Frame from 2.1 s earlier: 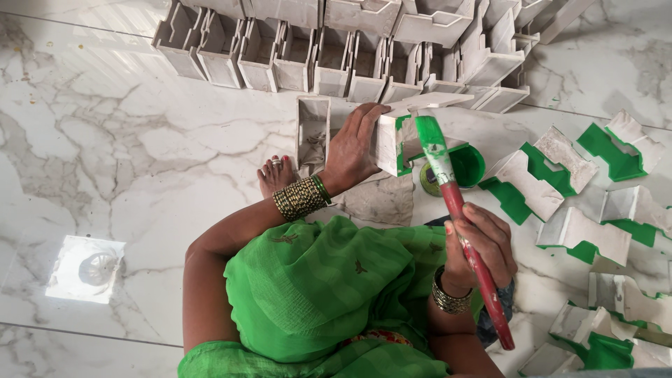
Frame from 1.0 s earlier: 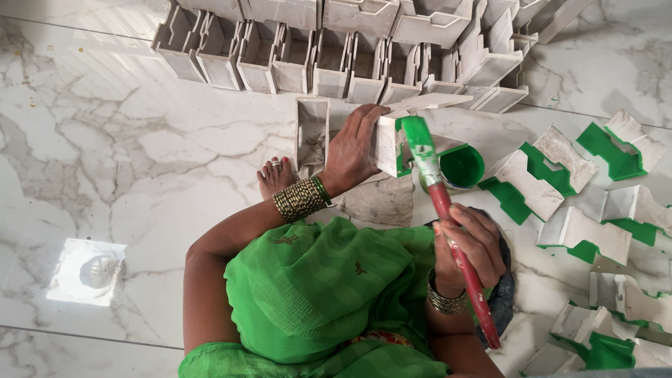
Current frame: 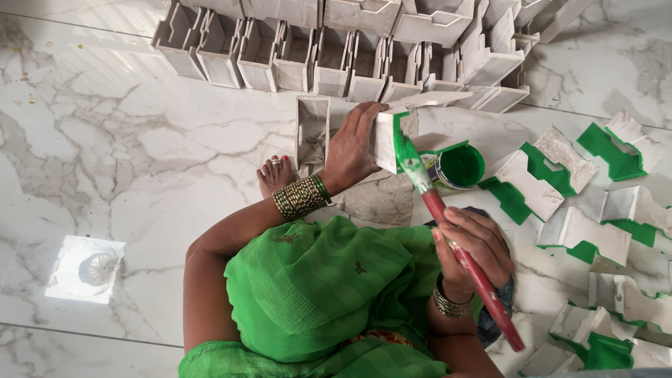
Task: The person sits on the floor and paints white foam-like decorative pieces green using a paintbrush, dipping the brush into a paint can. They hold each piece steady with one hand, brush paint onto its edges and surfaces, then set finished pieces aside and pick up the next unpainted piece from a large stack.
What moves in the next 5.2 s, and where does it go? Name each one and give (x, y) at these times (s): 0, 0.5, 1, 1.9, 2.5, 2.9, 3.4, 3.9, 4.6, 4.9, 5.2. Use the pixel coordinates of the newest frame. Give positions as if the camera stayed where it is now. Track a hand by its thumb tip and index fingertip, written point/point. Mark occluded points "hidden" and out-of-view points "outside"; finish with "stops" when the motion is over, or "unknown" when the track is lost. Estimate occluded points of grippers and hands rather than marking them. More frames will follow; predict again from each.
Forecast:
red-handled paintbrush: (448, 231) (454, 240) (464, 253) (476, 239) (474, 242) (473, 245) (477, 241) (489, 231) (446, 216) (443, 228) (438, 223)
white U-shaped foam piece: (411, 130) (407, 127) (406, 124) (406, 121) (406, 121) (407, 121) (407, 120) (412, 126) (422, 139) stops
left hand: (397, 163)/(383, 104) (396, 158)/(379, 101) (392, 155)/(377, 98) (393, 157)/(372, 96) (393, 156)/(372, 95) (394, 156)/(373, 96) (392, 157)/(372, 95) (397, 161)/(379, 100) (397, 170)/(382, 108) (396, 167)/(379, 106) (398, 171)/(384, 108)
right hand: (436, 225)/(450, 225) (441, 232)/(455, 231) (447, 247)/(461, 246) (469, 237)/(490, 235) (467, 240)/(488, 239) (462, 239)/(486, 238) (467, 234)/(488, 235) (479, 229)/(503, 234) (435, 222)/(456, 225) (434, 233)/(455, 236) (426, 232)/(448, 235)

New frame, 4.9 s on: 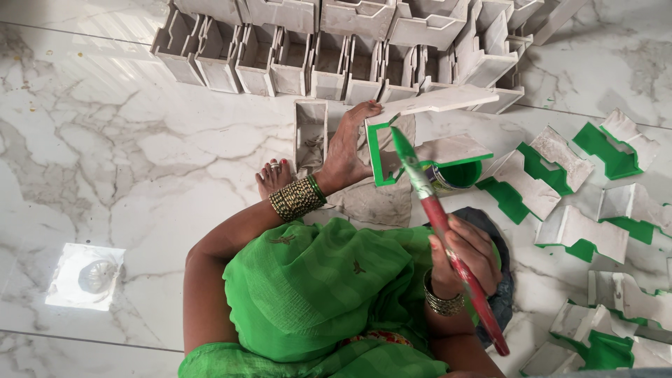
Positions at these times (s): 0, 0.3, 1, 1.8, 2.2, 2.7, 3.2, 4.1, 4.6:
red-handled paintbrush: (441, 228) (436, 222) (443, 215) (464, 195) (461, 203) (462, 208) (475, 213) (453, 211) (456, 204)
right hand: (433, 233)/(453, 235) (424, 232)/(446, 235) (432, 221)/(452, 225) (468, 211)/(489, 205) (459, 211)/(479, 209) (460, 211)/(479, 212) (466, 215)/(487, 220) (439, 209)/(458, 215) (446, 201)/(460, 209)

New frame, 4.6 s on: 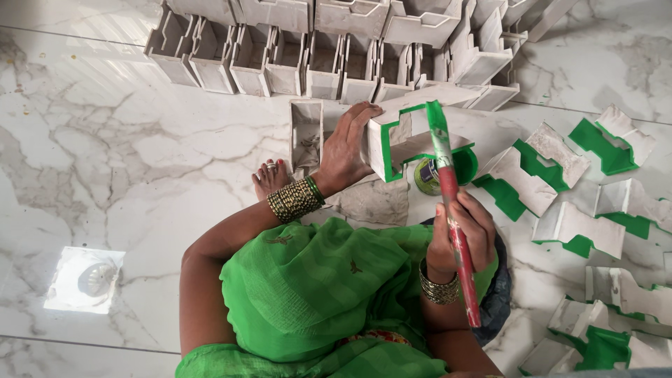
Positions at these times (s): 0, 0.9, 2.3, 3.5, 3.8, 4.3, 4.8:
red-handled paintbrush: (452, 202) (454, 198) (447, 198) (441, 203) (476, 183) (493, 187) (503, 192)
white U-shaped foam piece: (412, 132) (409, 133) (402, 129) (400, 127) stops
left hand: (391, 166)/(377, 108) (383, 160)/(378, 113) (382, 164)/(365, 106) (381, 162)/(362, 103) (378, 162)/(359, 104) (376, 165)/(357, 104) (378, 163)/(352, 102)
right hand: (442, 199)/(456, 206) (442, 194)/(457, 198) (434, 199)/(450, 204) (433, 201)/(447, 206) (464, 181)/(475, 185) (482, 182)/(495, 186) (491, 185)/(505, 192)

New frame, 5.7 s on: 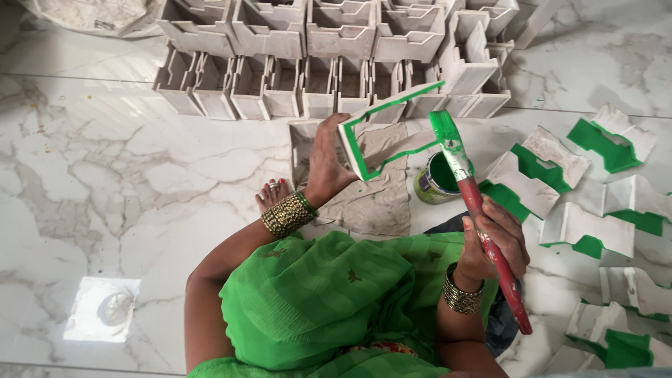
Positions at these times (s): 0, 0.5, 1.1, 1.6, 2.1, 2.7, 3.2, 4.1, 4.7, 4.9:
red-handled paintbrush: (477, 210) (458, 212) (449, 224) (507, 218) (522, 214) (589, 212) (580, 209) (420, 216) (479, 201) (477, 203)
white U-shaped foam piece: (385, 132) (393, 135) (373, 104) (339, 76) (343, 77) (337, 75) (333, 71) (333, 80) (382, 124) (386, 125)
left hand: (376, 170)/(343, 115) (378, 171)/(351, 116) (368, 156)/(325, 106) (306, 118)/(328, 106) (324, 124)/(326, 105) (339, 141)/(337, 128) (310, 117)/(315, 104) (298, 116)/(339, 109) (333, 140)/(366, 139) (335, 142)/(368, 144)
right hand: (467, 212)/(484, 218) (449, 217)/(465, 223) (442, 230)/(462, 236) (504, 236)/(532, 239) (522, 227)/(547, 230) (595, 229)/(611, 224) (581, 225)/(601, 220) (410, 228)/(436, 231) (470, 212)/(490, 222) (465, 213)/(485, 220)

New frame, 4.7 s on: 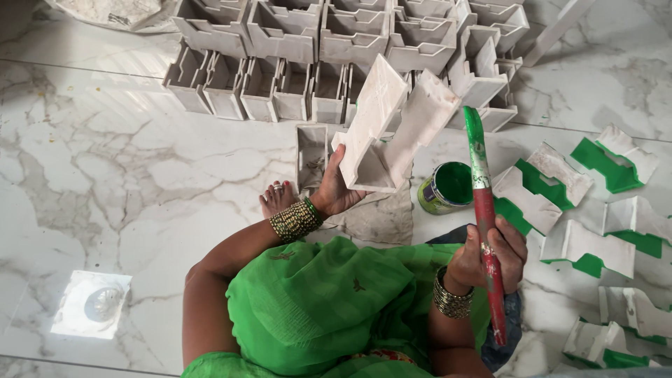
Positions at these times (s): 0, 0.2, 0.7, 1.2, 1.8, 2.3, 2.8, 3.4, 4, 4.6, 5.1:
red-handled paintbrush: (485, 214) (483, 216) (488, 222) (489, 227) (523, 222) (514, 213) (517, 205) (513, 211) (500, 217) (497, 227) (499, 232)
right hand: (475, 224)/(495, 235) (470, 225)/(490, 234) (476, 229)/(495, 241) (479, 234)/(498, 246) (541, 249)/(558, 239) (522, 228)/(541, 221) (526, 225)/(549, 216) (520, 229)/(542, 222) (506, 232)/(527, 225) (500, 235)/(518, 230) (500, 239)/(519, 235)

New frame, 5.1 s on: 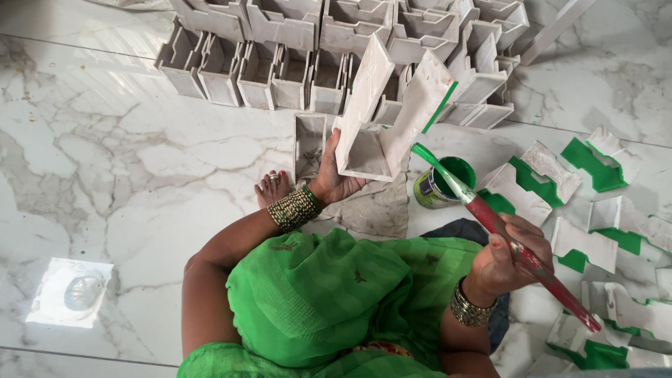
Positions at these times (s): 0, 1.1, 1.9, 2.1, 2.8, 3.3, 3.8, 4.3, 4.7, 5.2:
red-handled paintbrush: (496, 227) (486, 224) (472, 224) (472, 211) (469, 220) (480, 220) (465, 222) (479, 219) (479, 227) (466, 226)
right hand: (496, 234)/(514, 231) (482, 234)/(502, 238) (466, 231)/(486, 235) (476, 224)/(494, 222) (472, 230)/(490, 231) (472, 226)/(492, 226) (465, 229)/(483, 229) (473, 223)/(490, 223) (472, 229)/(490, 229) (463, 230)/(481, 229)

